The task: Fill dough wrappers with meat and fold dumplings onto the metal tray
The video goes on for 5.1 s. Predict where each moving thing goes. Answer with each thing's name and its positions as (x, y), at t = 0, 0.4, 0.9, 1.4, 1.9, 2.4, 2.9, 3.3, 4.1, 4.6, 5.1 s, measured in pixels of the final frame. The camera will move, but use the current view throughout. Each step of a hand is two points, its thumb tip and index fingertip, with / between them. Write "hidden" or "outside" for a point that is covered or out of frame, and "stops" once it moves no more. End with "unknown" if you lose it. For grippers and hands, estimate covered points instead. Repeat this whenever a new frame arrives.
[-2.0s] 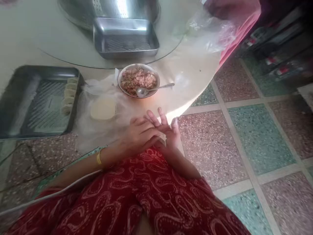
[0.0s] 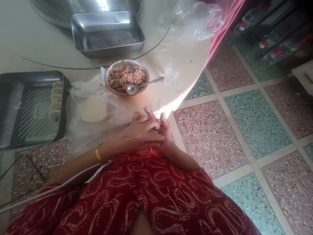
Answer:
folded dumpling: hidden (156, 135) (156, 131) (154, 130) (154, 132) (152, 135) (150, 142) (116, 138) (37, 126) (62, 121) (55, 125)
left hand: (160, 140)/(159, 134) (150, 130)/(149, 131) (148, 128)/(147, 131) (144, 129)/(144, 131) (143, 131)/(143, 132) (146, 134)/(145, 135) (146, 138)/(146, 137) (146, 144)/(152, 136) (31, 129)/(40, 121) (61, 123)/(66, 122) (53, 126)/(55, 121)
right hand: (162, 112)/(144, 109) (169, 111)/(153, 104) (172, 111)/(157, 103) (171, 111)/(158, 101) (170, 112)/(157, 102) (166, 114)/(152, 107) (160, 115)/(144, 109) (155, 115)/(139, 109) (134, 108)/(120, 105) (147, 105)/(134, 100) (149, 106)/(136, 102)

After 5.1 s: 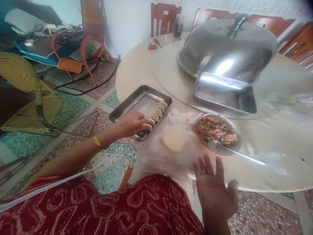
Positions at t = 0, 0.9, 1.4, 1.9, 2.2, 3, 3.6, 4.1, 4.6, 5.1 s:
left hand: (147, 128)/(148, 124) (136, 135)/(139, 135) (178, 173)/(178, 167) (156, 156)/(163, 160) (169, 148)/(171, 146) (170, 143)/(167, 145) (175, 129)/(172, 129) (173, 130)/(170, 129) stops
right hand: (237, 180)/(218, 159) (214, 168)/(203, 157) unknown

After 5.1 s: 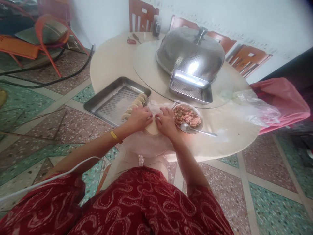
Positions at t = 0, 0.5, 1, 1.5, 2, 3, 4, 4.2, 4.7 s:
round dough wrapper: hidden hidden hidden hidden hidden hidden (153, 128) (153, 127) (147, 121)
left hand: (151, 119)/(150, 119) (153, 117)/(153, 117) (152, 117)/(152, 117) (154, 117)/(151, 119) (156, 116)/(153, 118) (155, 115)/(153, 118) (155, 119)/(153, 123) (155, 120)/(154, 123) (137, 108)/(150, 115)
right hand: (157, 119)/(155, 118) (157, 119)/(155, 118) (156, 119)/(155, 119) (157, 119)/(156, 118) (159, 118)/(156, 119) (159, 119)/(157, 120) (158, 121)/(156, 121) (158, 121)/(157, 122) (153, 122)/(151, 123)

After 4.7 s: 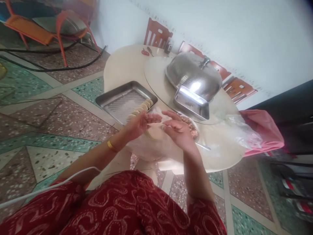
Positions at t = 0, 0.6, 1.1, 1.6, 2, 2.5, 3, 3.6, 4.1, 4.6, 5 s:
round dough wrapper: (156, 124) (175, 123) (173, 125) (168, 142) (162, 135) (158, 130) (157, 133) (171, 148) stops
metal spoon: (202, 146) (202, 146) (202, 146) (202, 146) (202, 146) (202, 146) (202, 146) (195, 140) (199, 139) (198, 136) (204, 141)
left hand: (149, 111)/(158, 120) (164, 110)/(179, 113) (164, 115)/(179, 118) (166, 112)/(185, 116) (153, 125)/(166, 127) (149, 118)/(166, 123) (153, 121)/(167, 133) (172, 137)/(181, 142) (171, 137)/(179, 143) stops
right hand: (161, 126)/(159, 127) (184, 118)/(184, 117) (178, 126)/(175, 126) (180, 144)/(175, 143) (169, 128)/(168, 129) (160, 141)/(160, 141) (156, 141)/(154, 145) (207, 147)/(202, 147) (200, 143)/(197, 143) (193, 140)/(188, 139) (200, 145)/(198, 143)

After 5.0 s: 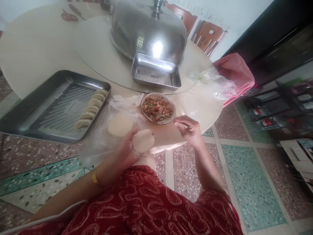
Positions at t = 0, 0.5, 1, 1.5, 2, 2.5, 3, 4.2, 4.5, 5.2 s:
round dough wrapper: (143, 140) (144, 141) (142, 139) (142, 139) (141, 140) (142, 140) (145, 132) (140, 131) (144, 135) (148, 131)
metal spoon: (173, 121) (171, 121) (173, 114) (172, 118) (162, 116) (169, 119) (162, 123) (163, 140) (170, 123) (170, 126)
left hand: (140, 129)/(151, 130) (142, 130)/(152, 130) (141, 128)/(150, 127) (139, 129)/(149, 127) (138, 129)/(149, 129) (139, 130)/(150, 129) (138, 120)/(150, 118) (131, 121)/(144, 119) (138, 126)/(150, 124) (142, 121)/(152, 119)
right hand: (174, 124)/(171, 123) (173, 120)/(169, 121) (183, 113)/(179, 115) (176, 120)/(172, 119) (163, 117)/(159, 117) (175, 117)/(173, 119) (176, 120)/(173, 121) (177, 144)/(172, 142) (176, 126)/(173, 122) (183, 126)/(178, 126)

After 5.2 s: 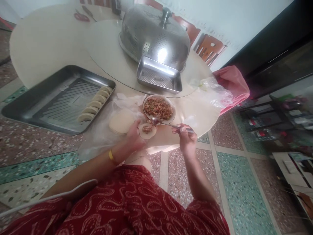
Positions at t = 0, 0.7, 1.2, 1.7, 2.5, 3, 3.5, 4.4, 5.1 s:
round dough wrapper: (147, 130) (141, 132) (138, 132) (135, 133) (133, 131) (128, 129) (128, 127) (124, 126) (115, 125)
metal spoon: (170, 125) (158, 138) (161, 139) (163, 131) (159, 126) (160, 127) (154, 126) (147, 129) (123, 135)
left hand: (143, 120)/(152, 119) (133, 120)/(149, 119) (129, 118)/(147, 119) (127, 119)/(144, 118) (124, 119)/(138, 118) (119, 118)/(132, 113) (118, 117)/(129, 112) (111, 116)/(125, 109) (101, 114)/(117, 107)
right hand: (182, 127)/(177, 126) (171, 147)/(166, 146) (178, 147)/(175, 146) (178, 130)/(174, 133) (171, 121)/(168, 127) (174, 120)/(169, 127) (166, 120)/(164, 125) (159, 133)/(157, 130) (136, 142)/(125, 141)

